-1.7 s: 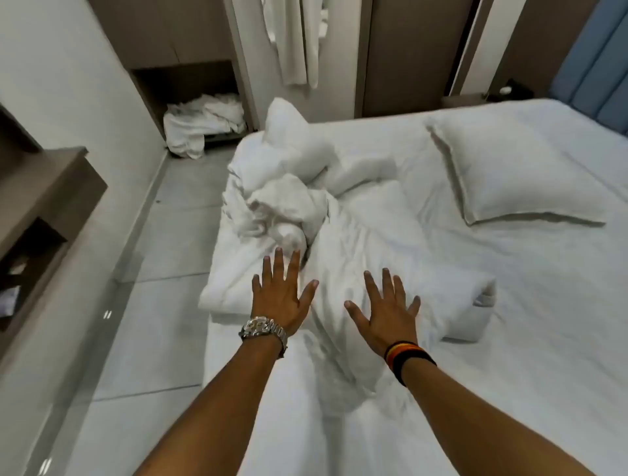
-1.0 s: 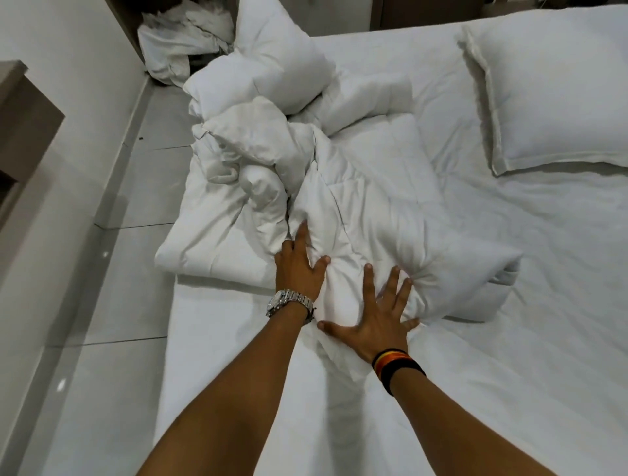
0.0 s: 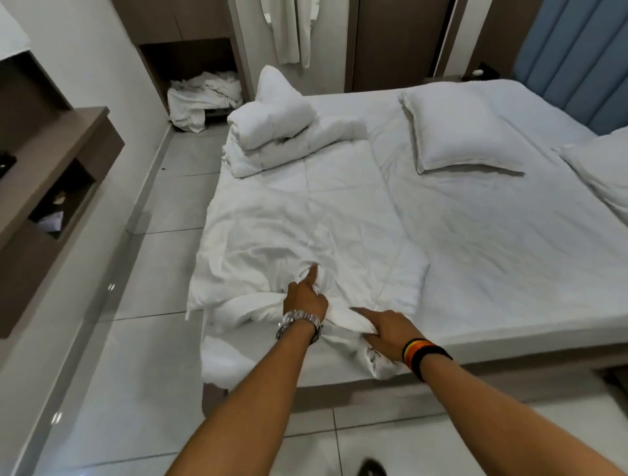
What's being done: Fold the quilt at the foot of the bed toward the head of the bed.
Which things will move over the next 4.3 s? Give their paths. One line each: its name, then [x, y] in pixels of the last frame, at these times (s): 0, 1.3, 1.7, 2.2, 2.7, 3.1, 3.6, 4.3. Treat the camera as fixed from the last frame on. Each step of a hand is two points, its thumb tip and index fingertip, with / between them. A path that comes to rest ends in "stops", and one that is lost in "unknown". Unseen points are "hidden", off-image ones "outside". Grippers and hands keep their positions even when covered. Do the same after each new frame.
white quilt: [304, 221] [319, 250] [327, 258] [317, 255] [300, 260] [323, 250] stops
left hand: [316, 296]/[316, 262] [268, 379]/[230, 380] [245, 366]/[223, 383] [227, 384]/[190, 386] [311, 320]/[296, 301] [286, 280]/[274, 261] [246, 267]/[240, 250] [265, 220]/[270, 204]
right hand: [365, 332]/[349, 307] [308, 388]/[318, 349] [269, 378]/[282, 341] [281, 372]/[287, 342] [385, 310]/[401, 292] [326, 272]/[340, 254] [305, 251]/[324, 242] [305, 220]/[326, 217]

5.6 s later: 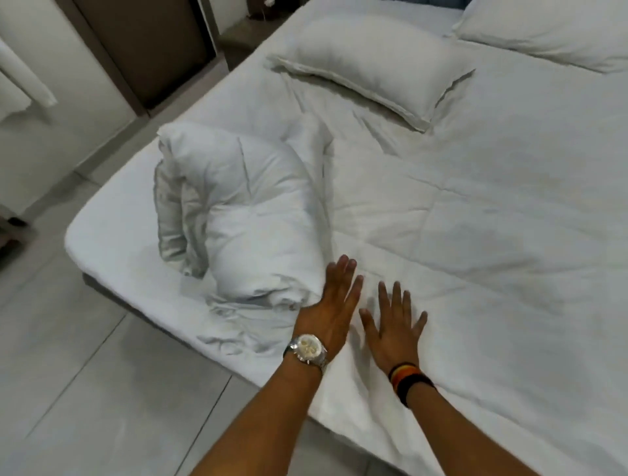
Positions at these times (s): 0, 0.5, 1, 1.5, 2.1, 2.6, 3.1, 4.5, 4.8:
white quilt: [383, 255] [354, 271] [304, 256] [296, 246] [310, 255] [285, 225] [276, 202] [216, 217] [178, 209]
left hand: [336, 309]/[354, 271] [239, 289]/[244, 249] [154, 244]/[165, 222] [206, 126]/[218, 119] [242, 136]/[243, 127] [244, 86]/[237, 103] [247, 89]/[235, 80] [68, 221]/[115, 198] [27, 182]/[57, 183]
right hand: [367, 307]/[384, 283] [262, 316]/[289, 298] [184, 261]/[218, 244] [204, 196]/[240, 196] [211, 215]/[248, 215] [215, 151]/[250, 147] [222, 150]/[255, 148] [129, 262]/[139, 220] [113, 266]/[130, 236]

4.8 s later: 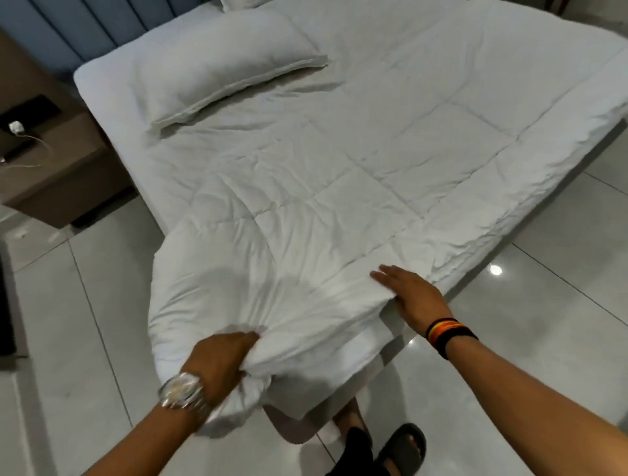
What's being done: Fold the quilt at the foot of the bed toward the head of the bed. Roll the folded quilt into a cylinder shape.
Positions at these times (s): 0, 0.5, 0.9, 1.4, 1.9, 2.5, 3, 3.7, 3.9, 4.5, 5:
white quilt: [373, 206] [348, 203] [308, 207] [322, 203] [278, 203] [294, 187] [235, 181] [200, 230] [233, 225] [273, 240] [273, 244]
left hand: [245, 385]/[258, 350] [245, 260]/[245, 233] [224, 249]/[231, 231] [203, 186]/[210, 192] [162, 150]/[182, 156] [216, 204]/[240, 195] [107, 207]/[142, 199] [61, 220]/[75, 242] [82, 272]/[111, 269] [131, 242]/[132, 236] [152, 224]/[150, 212]
right hand: [405, 294]/[375, 270] [259, 280]/[285, 251] [250, 280]/[284, 258] [189, 248]/[229, 230] [160, 231]/[214, 229] [192, 218]/[233, 228] [161, 231]/[209, 240] [94, 290]/[148, 290] [121, 313]/[164, 316] [208, 339]/[244, 339] [233, 361]/[258, 378]

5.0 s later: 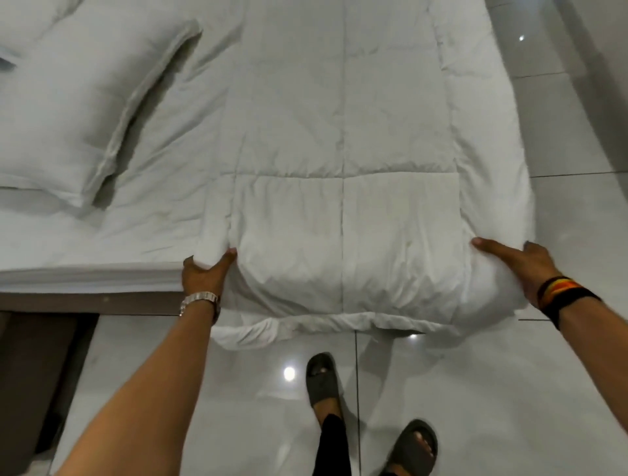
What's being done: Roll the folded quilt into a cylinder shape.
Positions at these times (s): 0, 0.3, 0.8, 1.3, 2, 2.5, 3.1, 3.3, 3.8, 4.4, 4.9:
white quilt: [358, 162] [348, 161] [354, 181] [352, 184] [345, 219] [361, 204] [351, 70] [354, 49] [346, 77] [357, 39] [350, 55]
left hand: [234, 246]/[205, 253] [215, 258]/[204, 268] [229, 272]/[217, 279] [255, 312]/[247, 328] [269, 317]/[281, 316] [233, 359]/[245, 353] [197, 127]/[207, 158] [223, 64]/[231, 90] [290, 139]/[270, 128] [267, 184]/[228, 205] [272, 175]/[227, 193]
right hand: [477, 241]/[495, 242] [493, 244]/[504, 245] [507, 282]/[521, 296] [487, 330]/[467, 352] [467, 319]/[436, 313] [505, 378]/[517, 383] [549, 81]/[558, 124] [501, 18]/[491, 39] [425, 100]/[449, 107] [463, 163]/[521, 177] [433, 162]/[502, 162]

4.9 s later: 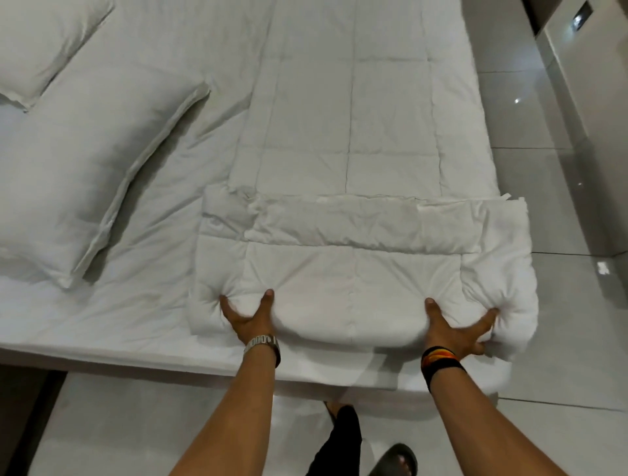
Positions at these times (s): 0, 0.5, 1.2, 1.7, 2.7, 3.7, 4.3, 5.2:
white quilt: [358, 182] [372, 201] [361, 338] [354, 182] [347, 178] [353, 241] [353, 380] [352, 183]
left hand: [272, 289]/[226, 297] [265, 317]/[220, 310] outside [238, 189]/[201, 173] [244, 299]/[203, 301] [249, 346]/[190, 336] outside/[116, 467] [280, 211]/[260, 198]
right hand: [427, 298]/[492, 308] [469, 332]/[536, 326] outside [501, 195]/[544, 186] [446, 296]/[508, 308] [473, 359]/[537, 355] outside [433, 213]/[459, 194]

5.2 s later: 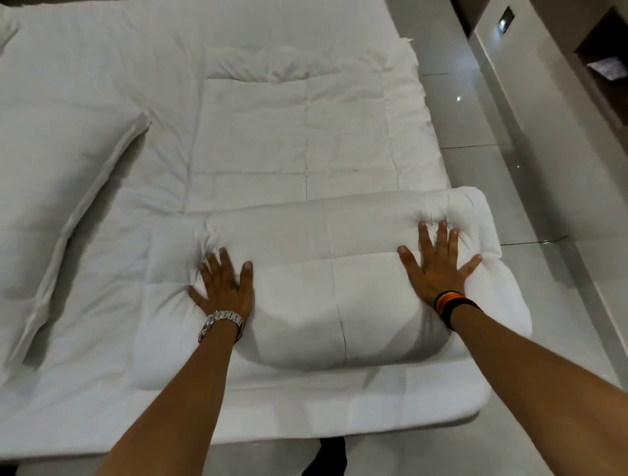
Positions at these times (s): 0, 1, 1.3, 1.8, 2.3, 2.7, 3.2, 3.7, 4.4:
white quilt: [319, 226] [323, 226] [320, 242] outside [351, 422] [323, 271] [323, 271] [316, 266] [322, 393]
left hand: [247, 266]/[222, 251] [259, 308]/[199, 332] [250, 332]/[191, 338] outside [199, 437]/[134, 399] [246, 267]/[230, 244] [226, 315]/[183, 301] [236, 312]/[161, 347] [196, 464]/[120, 462]
right hand: [405, 250]/[426, 227] [418, 290]/[473, 285] [432, 304]/[480, 293] outside [504, 433]/[549, 383] [399, 237]/[417, 217] [427, 297]/[470, 276] [413, 292]/[495, 302] [475, 420]/[533, 396]

